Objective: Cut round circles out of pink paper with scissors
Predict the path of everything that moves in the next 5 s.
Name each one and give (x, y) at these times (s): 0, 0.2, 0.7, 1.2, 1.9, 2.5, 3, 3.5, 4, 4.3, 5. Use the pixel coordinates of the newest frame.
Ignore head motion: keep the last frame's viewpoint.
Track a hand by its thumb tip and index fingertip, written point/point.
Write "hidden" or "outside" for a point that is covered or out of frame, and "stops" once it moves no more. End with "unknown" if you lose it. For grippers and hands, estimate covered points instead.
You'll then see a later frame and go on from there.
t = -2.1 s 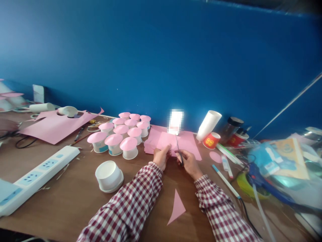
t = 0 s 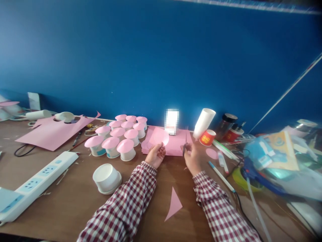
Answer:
dark-handled scissors: (186, 144) (180, 145) (176, 154) stops
small pink paper piece: (159, 137) (161, 137) (170, 143) stops
left hand: (162, 142)/(161, 143) (164, 143)/(162, 144) (171, 149)/(171, 150) stops
right hand: (182, 146)/(185, 147) (178, 148)/(180, 147) (176, 152)/(177, 154) (174, 155)/(174, 153) (171, 158)/(171, 156) (173, 157)/(170, 153) stops

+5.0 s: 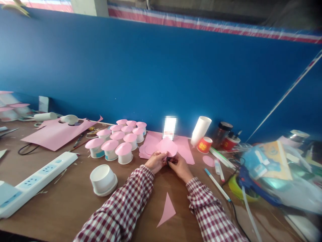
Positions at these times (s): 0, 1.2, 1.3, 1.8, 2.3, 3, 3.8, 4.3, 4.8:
dark-handled scissors: (171, 159) (172, 152) stops
small pink paper piece: (167, 147) (163, 143) stops
left hand: (168, 152)/(168, 153) (165, 149)/(163, 150) stops
right hand: (168, 161)/(168, 157) (171, 156)/(172, 148) (170, 156)/(172, 148) (169, 155)/(170, 150) (167, 157)/(169, 151) stops

